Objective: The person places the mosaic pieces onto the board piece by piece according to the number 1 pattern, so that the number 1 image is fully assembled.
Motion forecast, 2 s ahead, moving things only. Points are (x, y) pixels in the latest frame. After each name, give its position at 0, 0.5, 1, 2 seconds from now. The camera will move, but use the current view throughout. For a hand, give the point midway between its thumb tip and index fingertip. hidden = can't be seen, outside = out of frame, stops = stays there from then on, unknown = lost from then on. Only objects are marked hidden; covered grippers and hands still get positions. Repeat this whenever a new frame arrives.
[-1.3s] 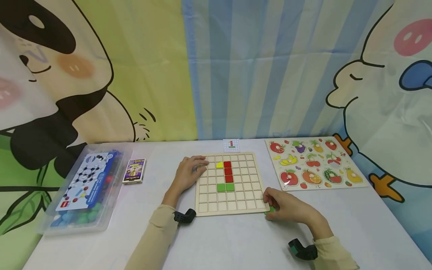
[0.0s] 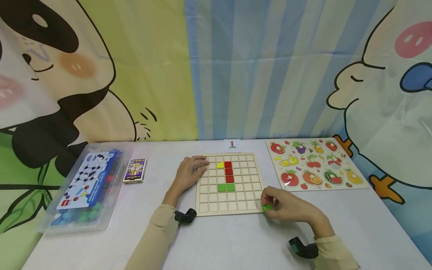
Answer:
green square mosaic tile: (267, 208) (255, 202) (246, 193) hidden
right hand: (264, 211) (252, 205) (243, 195) unknown

